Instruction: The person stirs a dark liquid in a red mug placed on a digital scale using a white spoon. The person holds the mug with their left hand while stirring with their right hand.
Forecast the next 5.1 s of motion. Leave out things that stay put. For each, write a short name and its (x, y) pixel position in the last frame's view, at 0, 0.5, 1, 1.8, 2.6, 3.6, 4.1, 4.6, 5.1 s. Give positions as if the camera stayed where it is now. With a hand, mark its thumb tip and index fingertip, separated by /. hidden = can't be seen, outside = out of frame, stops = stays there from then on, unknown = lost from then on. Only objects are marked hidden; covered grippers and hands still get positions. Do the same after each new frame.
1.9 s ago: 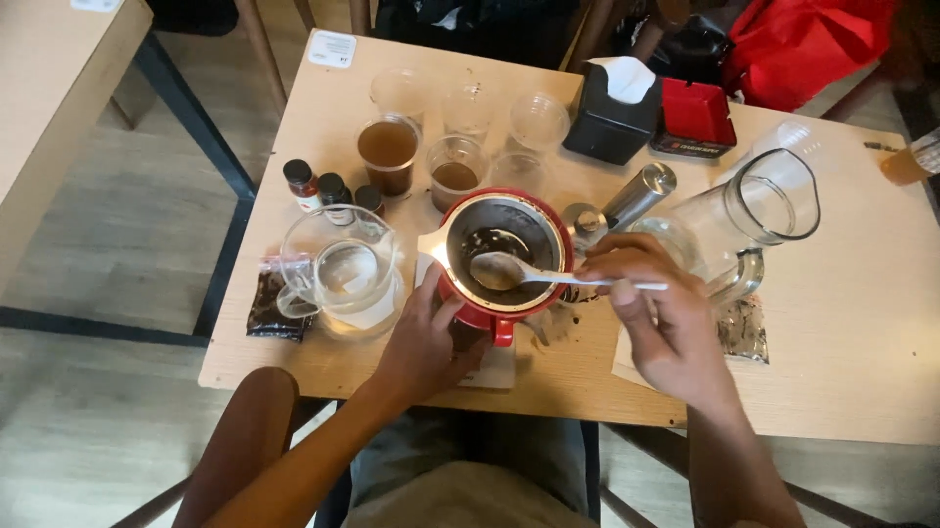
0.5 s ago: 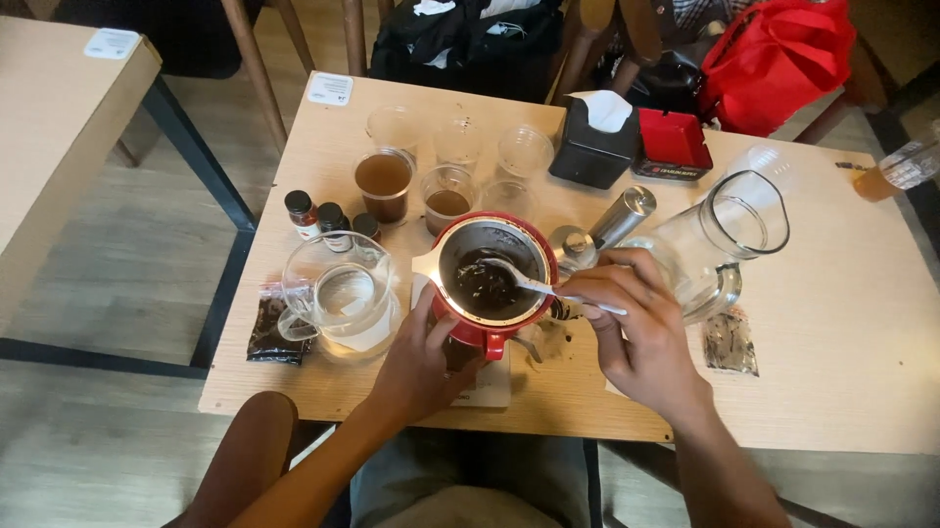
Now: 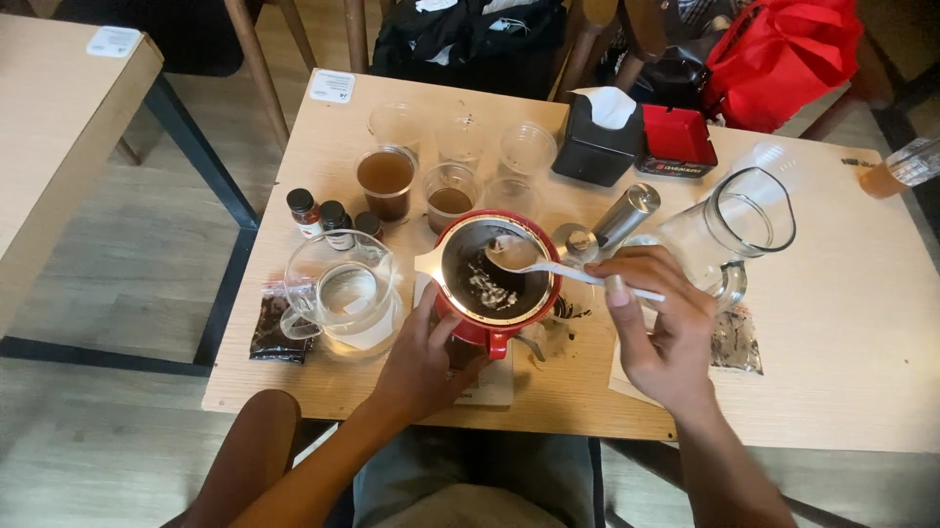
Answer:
white plastic spoon: (570, 271) (553, 291) (574, 290) (541, 287) (549, 268) (552, 258) (571, 263) (568, 273) (578, 268)
left hand: (489, 355)/(463, 311) (486, 355)/(460, 313) (484, 350)/(475, 317) (473, 352)/(463, 323) (484, 383)/(409, 287) (422, 240)/(420, 268) (425, 238)/(416, 282) (424, 242)/(422, 284) (424, 232)/(419, 279)
right hand: (615, 277)/(585, 278) (585, 280)/(561, 290) (621, 297)/(598, 295) (571, 306)/(559, 287) (555, 278)/(547, 262) (559, 262)/(556, 255) (583, 265)/(574, 264) (580, 273)/(569, 268) (595, 269)/(582, 263)

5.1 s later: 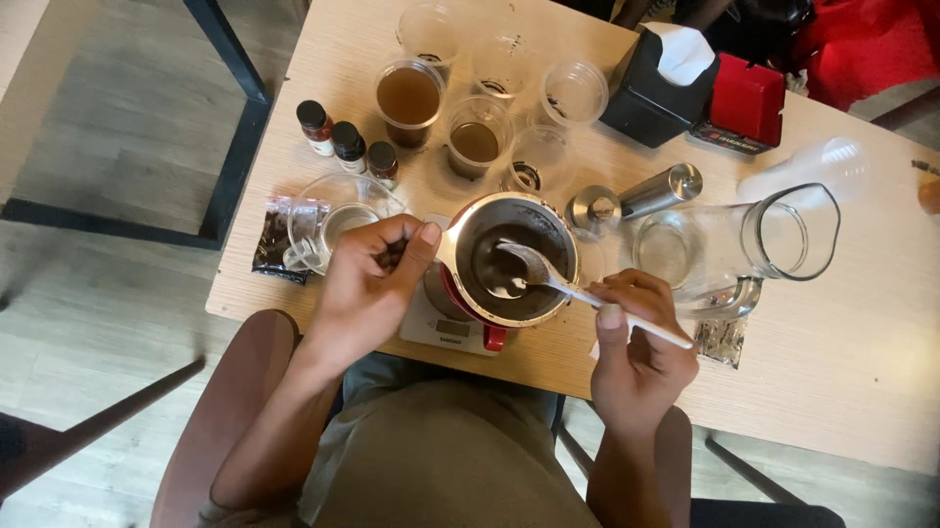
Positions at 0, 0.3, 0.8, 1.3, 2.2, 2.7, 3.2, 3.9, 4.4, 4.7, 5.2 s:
white plastic spoon: (589, 298) (604, 292) (592, 301) (583, 302) (585, 311) (576, 303) (578, 317) (589, 299) (599, 304) (618, 300) (585, 307)
left hand: (437, 230)/(424, 277) (434, 235)/(407, 283) (433, 231)/(441, 279) stops
right hand: (606, 307)/(594, 291) (625, 304)/(613, 287) (601, 293)/(589, 293) (593, 294)/(586, 294) (586, 301)/(578, 299) (584, 297)/(574, 292) (578, 308)/(570, 306) (600, 289)/(591, 291) (603, 293)/(595, 301) (648, 305)/(640, 317) (583, 292)/(578, 316)

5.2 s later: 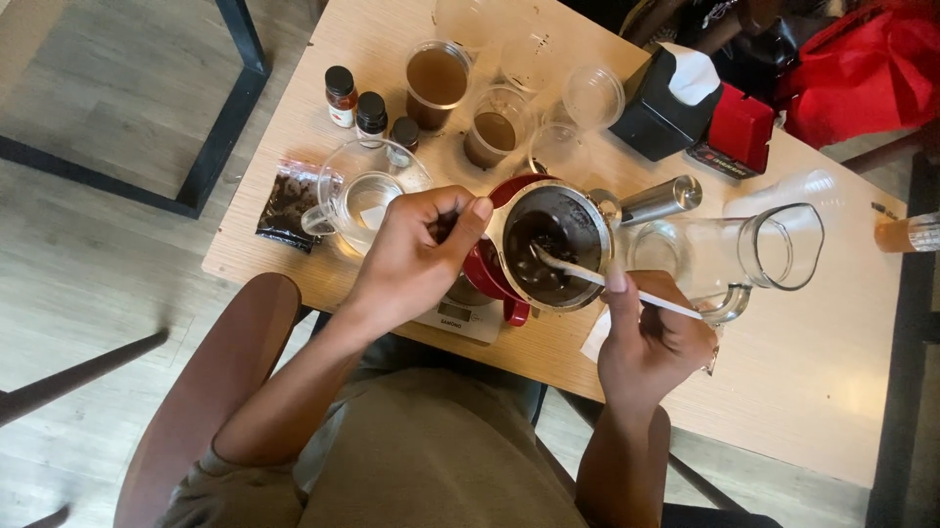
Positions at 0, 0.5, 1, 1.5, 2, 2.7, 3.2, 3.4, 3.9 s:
white plastic spoon: (617, 285) (623, 295) (619, 272) (601, 273) (599, 279) (602, 272) (613, 258) (622, 262) (600, 273)
metal mesh coffee filter: (554, 246) (554, 243) (549, 242) (539, 243) stops
left hand: (482, 201)/(484, 248) (484, 199)/(483, 244) (477, 197)/(482, 244) (470, 210)/(468, 252) (464, 208)/(467, 257) (478, 226)/(446, 263) (457, 259)/(447, 293) (453, 347)/(430, 359) (442, 397)/(417, 391)
right hand: (616, 271)/(609, 293) (633, 283)/(623, 303) (628, 263)/(621, 280) (607, 266)/(606, 274) (599, 269)/(595, 276) (606, 268)/(587, 266) (655, 264)/(629, 260) (659, 274)/(639, 270) (606, 265)/(587, 265)

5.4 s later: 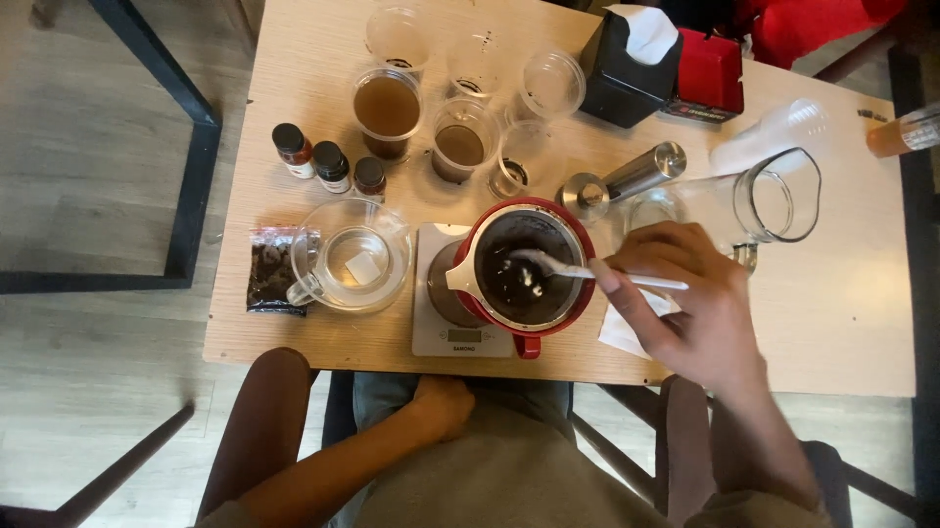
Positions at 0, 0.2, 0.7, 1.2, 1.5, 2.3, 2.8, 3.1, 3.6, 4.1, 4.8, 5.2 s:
white plastic spoon: (595, 273) (608, 280) (596, 286) (620, 319) (594, 304) (623, 303) (605, 315) (608, 313) (604, 296) (611, 339) (594, 333) (596, 314)
left hand: (470, 419)/(459, 418) (468, 413)/(458, 411) (455, 403)/(444, 407) (452, 408)/(440, 410) (456, 416)/(440, 414) (456, 422)/(434, 412) (487, 457)/(473, 447) outside/(549, 525) (559, 370)/(550, 226) (558, 370)/(532, 219) (556, 363)/(541, 230) (561, 367)/(547, 233)
right hand: (601, 270)/(606, 282) (615, 271)/(625, 294) (640, 280)/(620, 279) (684, 326)/(650, 324) (669, 302)/(636, 303) (684, 302)/(651, 300) (646, 315)/(625, 304) (661, 305)/(636, 295) (653, 298)/(630, 286) (644, 352)/(622, 329) (633, 348)/(612, 323) (640, 342)/(619, 309)

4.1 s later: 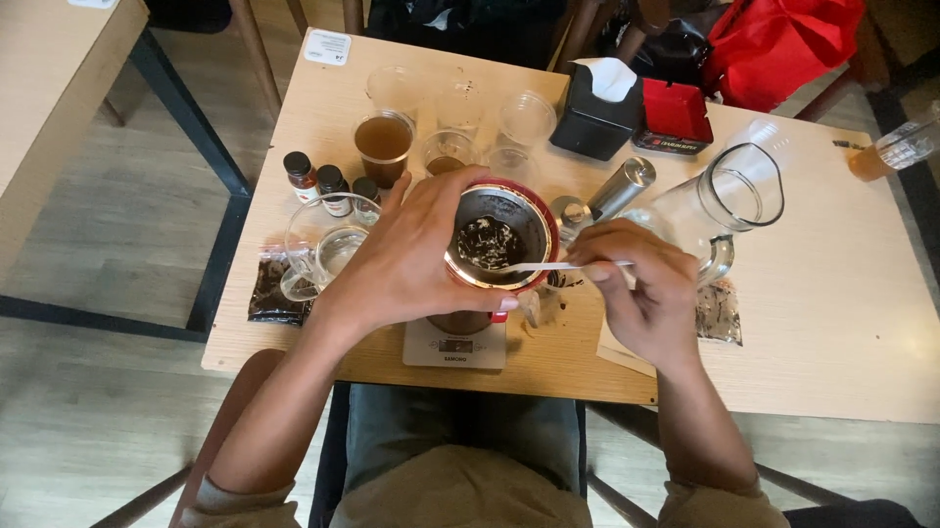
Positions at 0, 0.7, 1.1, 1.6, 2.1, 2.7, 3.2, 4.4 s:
white plastic spoon: (561, 265) (546, 264) (545, 244) (547, 251) (550, 245) (572, 238) (556, 235) (563, 237)
right hand: (588, 268)/(574, 262) (580, 268)/(564, 259) (584, 259)/(569, 243) (566, 245)/(551, 245) (593, 232)/(562, 240) (606, 223)/(575, 233) (587, 222)/(562, 229) (591, 234)/(571, 235)

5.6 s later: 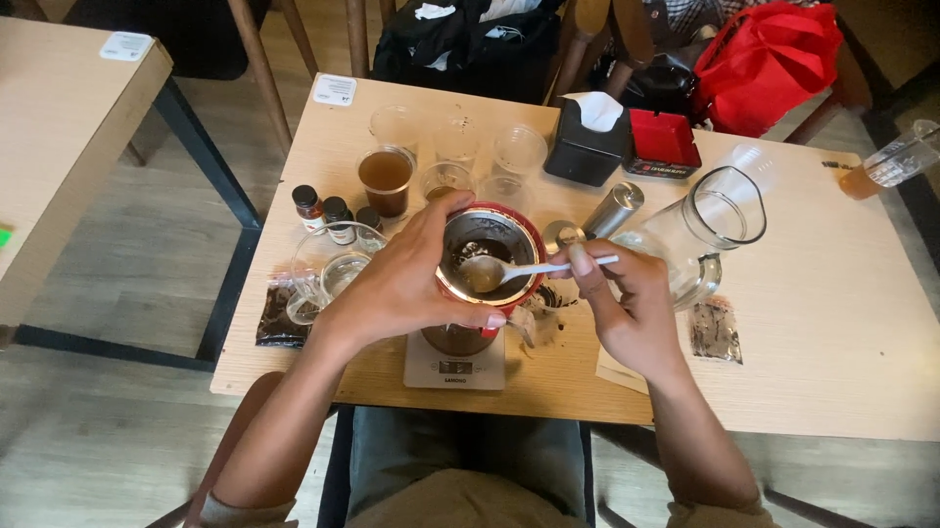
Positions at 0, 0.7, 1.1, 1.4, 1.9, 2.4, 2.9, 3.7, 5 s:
white plastic spoon: (536, 268) (555, 270) (541, 268) (554, 269) (536, 267) (541, 276) (553, 265) (545, 272) (549, 273)
left hand: (503, 324)/(470, 197) (507, 326)/(473, 196) (509, 341)/(471, 202) stops

